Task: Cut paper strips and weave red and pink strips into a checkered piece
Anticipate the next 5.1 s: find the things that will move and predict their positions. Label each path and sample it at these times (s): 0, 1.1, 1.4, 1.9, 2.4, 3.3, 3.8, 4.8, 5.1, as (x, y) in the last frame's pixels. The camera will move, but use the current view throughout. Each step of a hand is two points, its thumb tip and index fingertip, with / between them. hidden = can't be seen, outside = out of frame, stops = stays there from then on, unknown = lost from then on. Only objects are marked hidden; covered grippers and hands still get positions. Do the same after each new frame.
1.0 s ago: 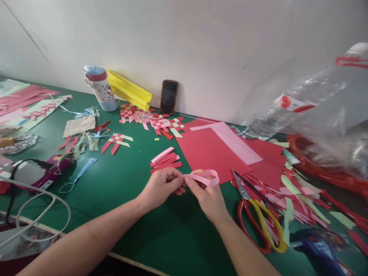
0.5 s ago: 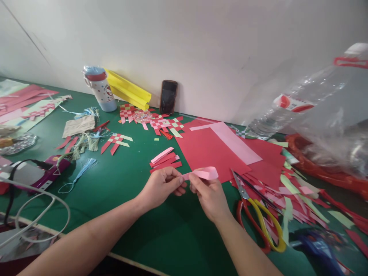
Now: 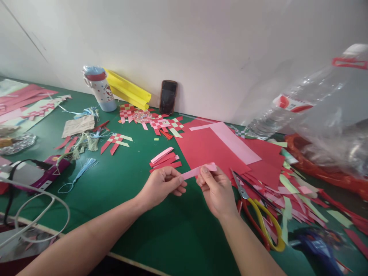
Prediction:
folded pink paper strip: (197, 171) (195, 176) (193, 176) (195, 173) (195, 175) (195, 173) (195, 178) (197, 172) (202, 174)
left hand: (188, 177)/(182, 181) (188, 178)/(184, 185) (188, 179)/(185, 186) (187, 178)/(185, 184) (187, 181)/(183, 187) (186, 180)/(183, 186) (187, 183)/(182, 189) (192, 186)/(187, 183) (190, 183)/(184, 185)
right hand: (202, 167)/(204, 173) (195, 172)/(194, 176) (203, 168)/(201, 172) (188, 175)/(186, 181) (191, 173)/(191, 178) (188, 176)/(187, 181) (199, 176)/(197, 163) (201, 167)/(203, 173) (189, 178)/(189, 178)

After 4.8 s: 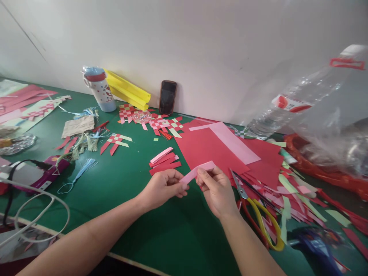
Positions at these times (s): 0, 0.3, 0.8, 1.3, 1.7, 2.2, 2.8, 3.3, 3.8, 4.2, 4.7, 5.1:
folded pink paper strip: (196, 172) (201, 174) (203, 174) (202, 174) (196, 174) (196, 177) (194, 176) (186, 184) (189, 182) (190, 178) stops
left hand: (191, 186)/(186, 183) (189, 182)/(183, 185) (188, 181)/(184, 184) (188, 182)/(183, 184) (189, 181)/(182, 185) (189, 182)/(182, 185) stops
right hand: (200, 167)/(202, 172) (188, 178)/(188, 177) (188, 175)/(186, 182) (186, 176)/(186, 182) (201, 168)/(203, 173) (210, 164)/(210, 171) (204, 166)/(208, 174) (189, 173)/(193, 181) (197, 169)/(201, 183) (185, 179)/(187, 185) (193, 171)/(195, 179) (194, 172)/(195, 178)

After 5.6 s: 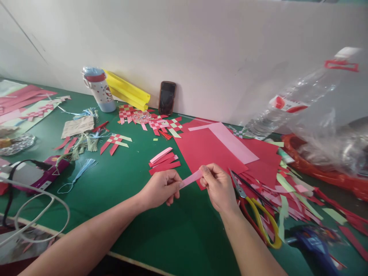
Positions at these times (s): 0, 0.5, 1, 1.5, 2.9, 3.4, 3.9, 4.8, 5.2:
folded pink paper strip: (163, 159) (163, 159) (171, 160) (176, 175) stops
folded red paper strip: (169, 166) (169, 166) (177, 169) (185, 166) hidden (170, 163) (170, 163) (172, 159) (155, 145)
folded red paper strip: (162, 165) (162, 165) (176, 163) (177, 169) (173, 178) stops
left hand: (185, 184)/(179, 188) (162, 164)/(163, 154) (164, 169)/(170, 162) (168, 166)/(174, 166) unknown
right hand: (202, 166)/(204, 177) (198, 167)/(195, 165) (196, 170)/(192, 167) (190, 173)/(190, 165) (195, 173)/(187, 168) (195, 175)/(186, 168) (200, 175)/(194, 170) (210, 171)/(202, 165) (208, 168)/(205, 164)

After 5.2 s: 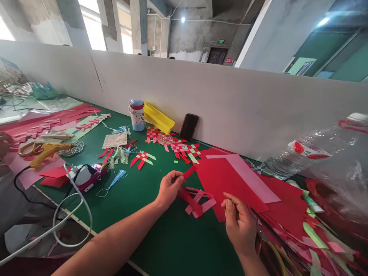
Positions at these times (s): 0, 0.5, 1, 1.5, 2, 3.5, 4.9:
folded red paper strip: (189, 172) (200, 199) (203, 202) (205, 201) (214, 209) (187, 220) (185, 200)
left hand: (184, 176)/(185, 179) (200, 204)/(201, 198) (200, 203)/(198, 206) (198, 204)/(196, 209) (201, 207)/(198, 213) (200, 210)/(196, 216) (186, 182)/(185, 179)
right hand: (229, 201)/(224, 196) (211, 197)/(209, 197) (214, 198)/(212, 200) (220, 198)/(213, 199) (201, 205)/(200, 209) (202, 205)/(202, 209) (194, 208)/(194, 203)

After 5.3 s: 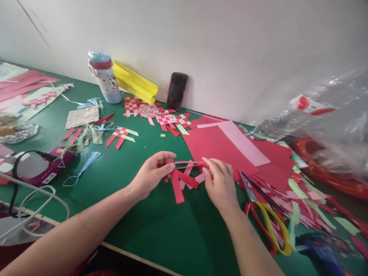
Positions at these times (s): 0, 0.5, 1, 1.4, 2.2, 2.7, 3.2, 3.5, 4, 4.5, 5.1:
folded pink paper strip: (190, 163) (191, 165) (215, 160) (216, 161) (217, 162) (216, 162) (212, 160) (211, 158) (207, 160) (202, 163) (196, 178)
folded red paper strip: (176, 184) (188, 183) (192, 186) (185, 171) (183, 163) (182, 163) (185, 165) (184, 166) (185, 167) (184, 171) (180, 179)
left hand: (176, 163)/(175, 159) (178, 165)/(177, 164) (183, 170)/(180, 169) (174, 159)/(171, 158) (169, 154)/(167, 153) (169, 154)/(166, 152) (174, 158)/(171, 157) (176, 160)/(173, 159) stops
right hand: (205, 168)/(200, 159) (205, 166)/(201, 165) (204, 170)/(204, 174) (207, 168)/(207, 176) (208, 169)/(209, 173) (206, 170)/(206, 175) (204, 171)/(205, 175) (203, 171)/(205, 176) (201, 172)/(205, 172) (198, 174)/(198, 180) (188, 181)/(187, 188)

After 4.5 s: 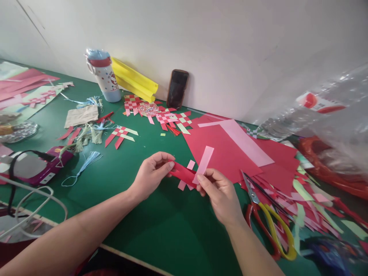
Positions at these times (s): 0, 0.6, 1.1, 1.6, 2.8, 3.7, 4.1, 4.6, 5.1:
folded pink paper strip: (204, 164) (197, 179) (200, 178) (199, 180) (199, 179) (174, 200) (174, 201) stops
folded red paper strip: (185, 172) (180, 180) (183, 179) (180, 185) (177, 197) (167, 237) (165, 242) (166, 240) (163, 223)
left hand: (176, 162)/(175, 162) (175, 160)/(175, 161) (188, 188)/(180, 151) (183, 192)/(184, 156) (188, 176)/(184, 177) (147, 221)/(158, 213) (156, 262)/(167, 225) (158, 252)/(170, 225) (157, 251)/(169, 224)
right hand: (199, 175)/(199, 181) (189, 182)/(188, 189) (190, 177)/(187, 181) (198, 175)/(198, 180) (198, 174)/(200, 173) (177, 193)/(175, 189) (179, 197)/(175, 190) (184, 197)/(179, 191) (170, 250)/(162, 238)

